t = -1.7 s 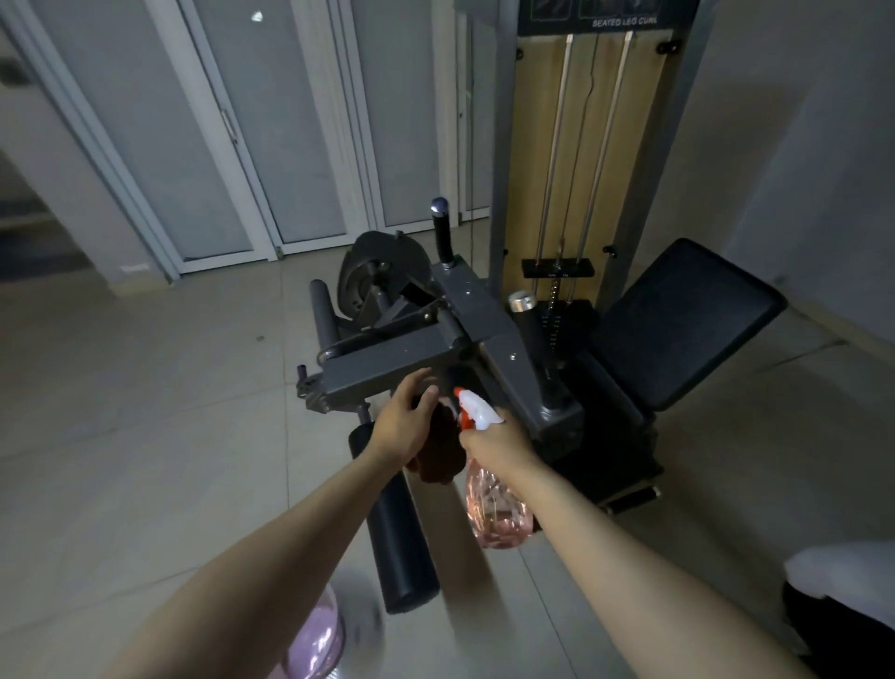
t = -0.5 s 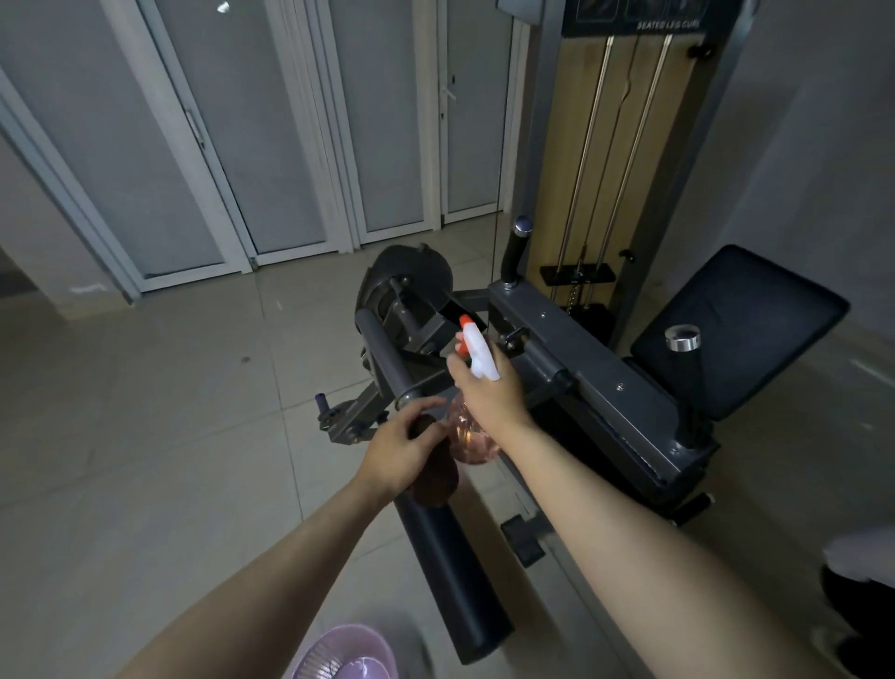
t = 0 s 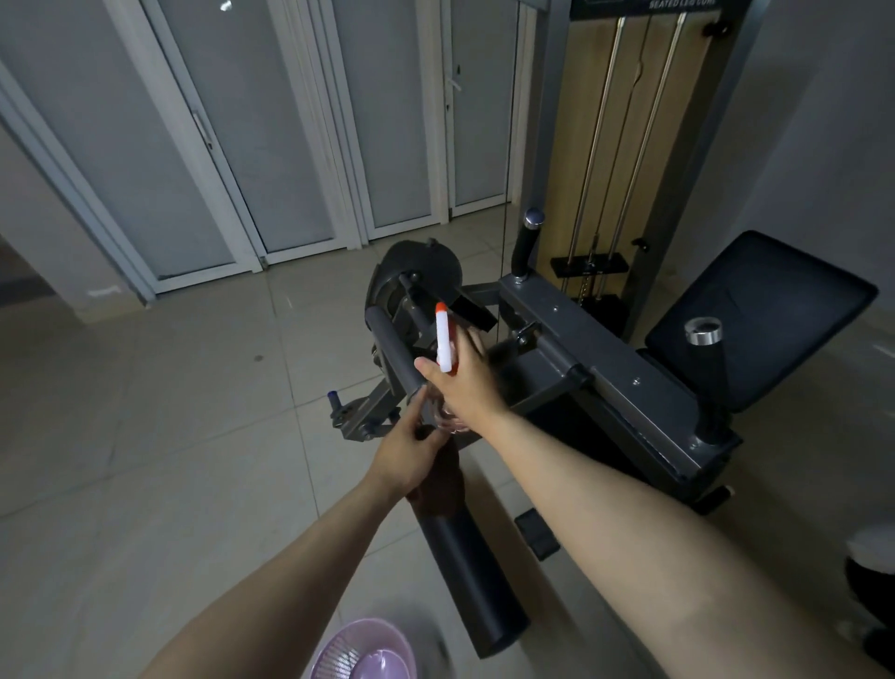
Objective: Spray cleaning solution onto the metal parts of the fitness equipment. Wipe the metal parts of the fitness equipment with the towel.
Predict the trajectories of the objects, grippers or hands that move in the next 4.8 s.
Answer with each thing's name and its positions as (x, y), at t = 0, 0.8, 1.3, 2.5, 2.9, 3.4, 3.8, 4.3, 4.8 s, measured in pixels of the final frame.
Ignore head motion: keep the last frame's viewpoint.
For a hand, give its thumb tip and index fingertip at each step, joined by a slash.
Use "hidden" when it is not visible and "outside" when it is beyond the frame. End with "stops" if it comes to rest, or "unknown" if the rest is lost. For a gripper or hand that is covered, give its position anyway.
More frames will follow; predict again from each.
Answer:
pink spray bottle with white and orange trigger: (449, 403) (448, 382) stops
dark reddish-brown towel: (441, 482) (475, 500) (653, 429) (702, 370) (696, 389) (712, 398) (697, 415) (733, 346) (727, 383)
left hand: (447, 424)/(430, 380) (468, 437)/(470, 440) (647, 377)/(663, 372) (698, 322)/(709, 313) (717, 319)/(726, 307) (721, 320)/(728, 308) (721, 322)/(715, 309) (713, 326)/(735, 313) (719, 321)/(724, 309)
right hand: (417, 358)/(446, 318) (475, 385)/(491, 355) (684, 387)/(680, 377) (717, 308)/(701, 298) (732, 344)/(711, 331) (728, 337)/(714, 315) (747, 380)/(724, 375) (725, 340)/(727, 301) (712, 398)/(711, 367)

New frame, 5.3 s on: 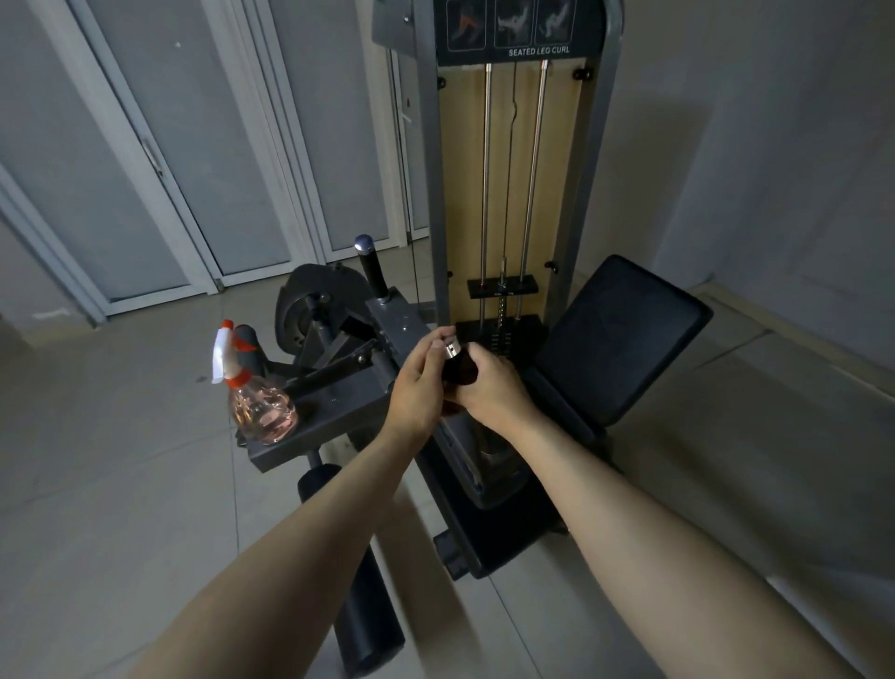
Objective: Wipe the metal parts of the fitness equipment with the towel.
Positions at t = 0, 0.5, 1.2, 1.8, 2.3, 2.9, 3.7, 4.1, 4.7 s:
dark reddish-brown towel: (460, 374) (472, 396) (495, 445) (466, 468) (466, 432) (454, 409) (468, 454) (476, 466) (449, 418)
left hand: (438, 343)/(455, 331) (438, 346)/(455, 334) (483, 433)/(500, 448) (482, 473)/(466, 454) (470, 437)/(479, 421) (457, 409)/(465, 377) (479, 458)/(473, 435) (494, 504)/(486, 474) (464, 418)/(462, 411)
right hand: (433, 384)/(443, 362) (444, 413)/(465, 384) (480, 461)/(505, 427) (465, 487)/(481, 455) (511, 442)/(508, 422) (510, 440)/(503, 423) (511, 437)/(501, 422) (515, 435)/(507, 423) (516, 432)/(508, 421)

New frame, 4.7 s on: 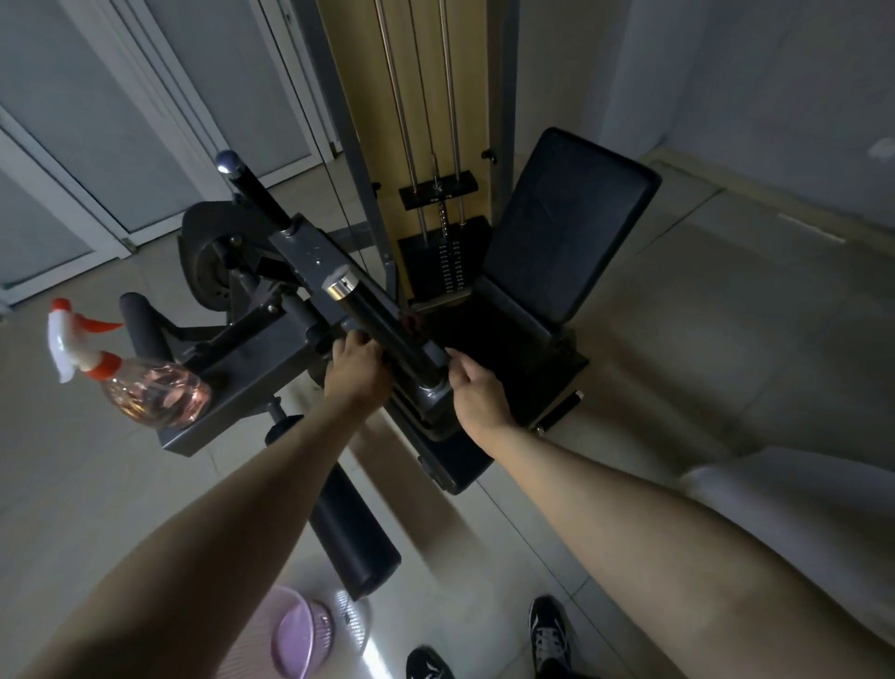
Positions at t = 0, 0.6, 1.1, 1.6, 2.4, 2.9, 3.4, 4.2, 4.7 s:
dark reddish-brown towel: (380, 357) (403, 393) (426, 400) (454, 380) (392, 321) (411, 334) (430, 348) (385, 295) (343, 292)
left hand: (395, 354)/(395, 345) (413, 395)/(411, 391) (437, 423)/(419, 395) (389, 371)/(368, 344) (376, 371)/(375, 354) (382, 358)/(371, 342) (379, 356)/(363, 332) (333, 316)/(314, 294) (312, 313)/(279, 291)
right hand: (454, 358)/(446, 347) (452, 362)/(447, 350) (425, 393)/(435, 379) (446, 356)/(423, 341) (380, 328)/(375, 337) (380, 325)/(364, 321) (415, 340)/(398, 343) (379, 276)/(360, 265) (338, 265)/(321, 267)

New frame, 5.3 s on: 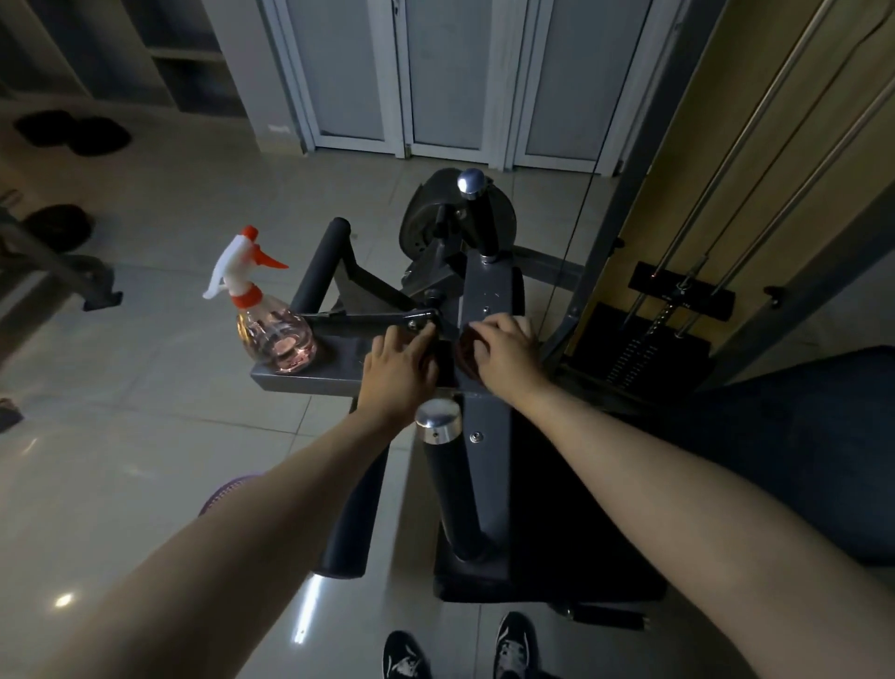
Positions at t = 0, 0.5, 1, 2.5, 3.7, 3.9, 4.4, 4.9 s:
dark reddish-brown towel: (468, 354) (484, 369) (472, 332) (466, 330) (483, 290) (478, 271) (484, 280) (481, 297)
left hand: (433, 358)/(427, 319) (436, 365)/(428, 318) (449, 318)/(449, 293) (457, 307)/(466, 305) (481, 258)/(486, 253) (483, 292)/(495, 270) (474, 265)/(484, 247) (479, 294)/(472, 283)
right hand: (478, 342)/(473, 323) (500, 355)/(495, 331) (476, 321)/(462, 315) (477, 325)/(474, 316) (507, 290)/(519, 275) stops

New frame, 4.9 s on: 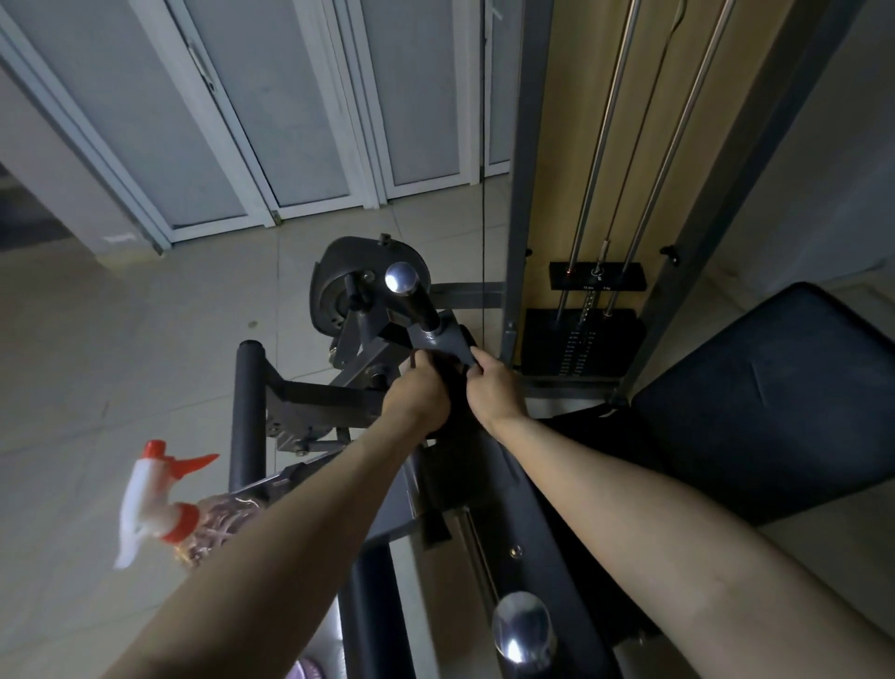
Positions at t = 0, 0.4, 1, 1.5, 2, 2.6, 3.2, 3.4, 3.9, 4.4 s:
dark reddish-brown towel: (445, 378) (433, 381) (440, 344) (429, 308) (396, 260) (402, 255) (375, 274) (372, 288) (403, 300) (402, 312)
left hand: (443, 377)/(428, 365) (445, 383)/(437, 365) (432, 377)/(427, 342) (430, 335)/(412, 288) (425, 302)/(413, 272) (390, 263)/(374, 236) (383, 281)/(391, 276) (394, 301)/(360, 266) (435, 289)/(392, 261) (444, 293)/(411, 306)
right hand: (476, 364)/(473, 345) (446, 366)/(444, 335) (453, 313)/(440, 290) (441, 290)/(421, 273) (407, 235)/(381, 221) (420, 265)/(406, 262) (435, 280)/(424, 266) (435, 318)/(425, 290) (444, 319)/(430, 295) (448, 327)/(439, 288)

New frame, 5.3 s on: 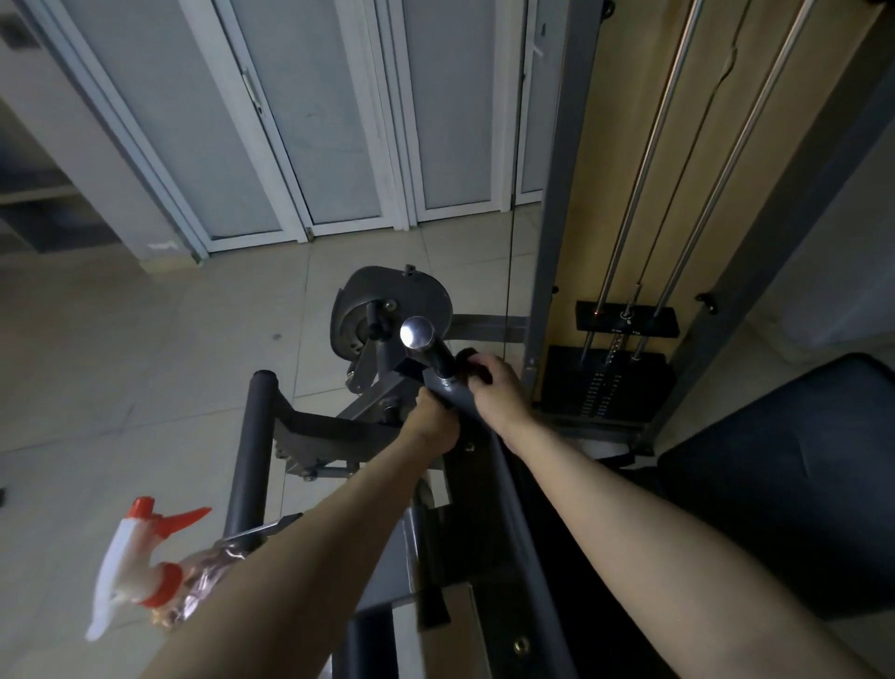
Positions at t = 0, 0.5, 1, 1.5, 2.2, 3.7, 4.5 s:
dark reddish-brown towel: (473, 368) (474, 393) (480, 441) (419, 392) (457, 444) outside outside
left hand: (453, 407)/(441, 395) (454, 408)/(435, 394) (452, 396)/(442, 377) (417, 376)/(406, 366) (466, 452)/(466, 423) outside outside
right hand: (472, 375)/(466, 356) (475, 407)/(468, 394) (471, 396)/(462, 397) (481, 421)/(488, 393) (489, 438)/(479, 408) outside outside/(208, 627)

